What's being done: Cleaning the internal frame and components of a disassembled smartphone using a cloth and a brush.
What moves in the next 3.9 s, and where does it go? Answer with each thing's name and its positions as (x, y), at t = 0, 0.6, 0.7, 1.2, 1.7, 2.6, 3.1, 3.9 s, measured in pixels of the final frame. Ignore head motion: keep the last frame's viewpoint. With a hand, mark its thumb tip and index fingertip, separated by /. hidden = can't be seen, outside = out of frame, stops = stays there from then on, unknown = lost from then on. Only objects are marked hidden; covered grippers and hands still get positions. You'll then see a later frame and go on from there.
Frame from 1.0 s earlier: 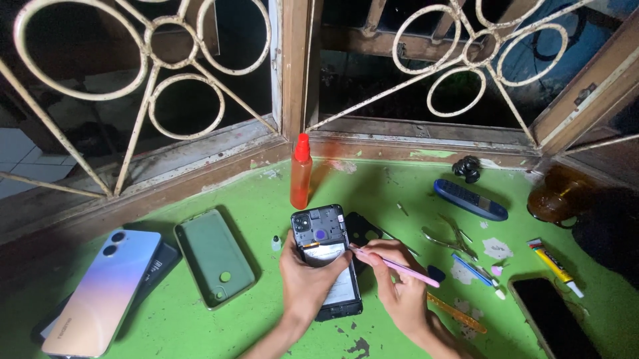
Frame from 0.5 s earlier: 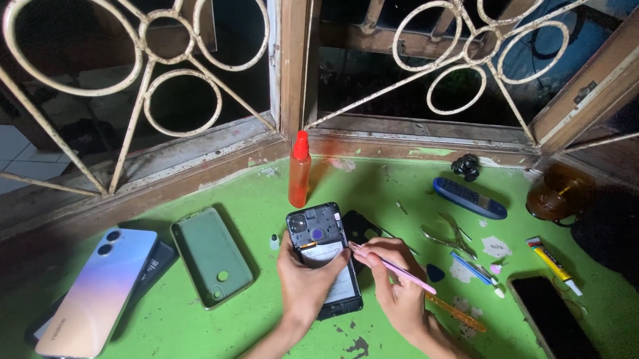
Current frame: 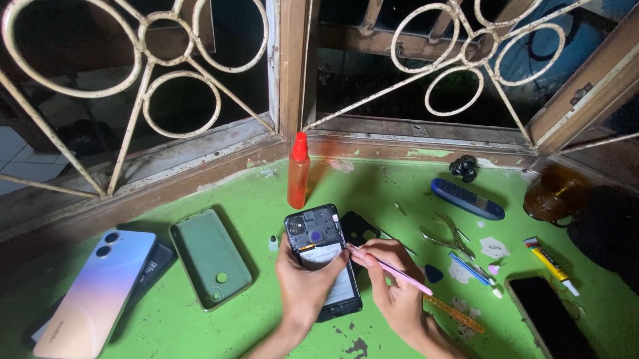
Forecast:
left hand: (349, 252)/(318, 226) (349, 252)/(322, 230) (349, 253)/(322, 231) (351, 255)/(324, 231) (352, 256)/(326, 232) stops

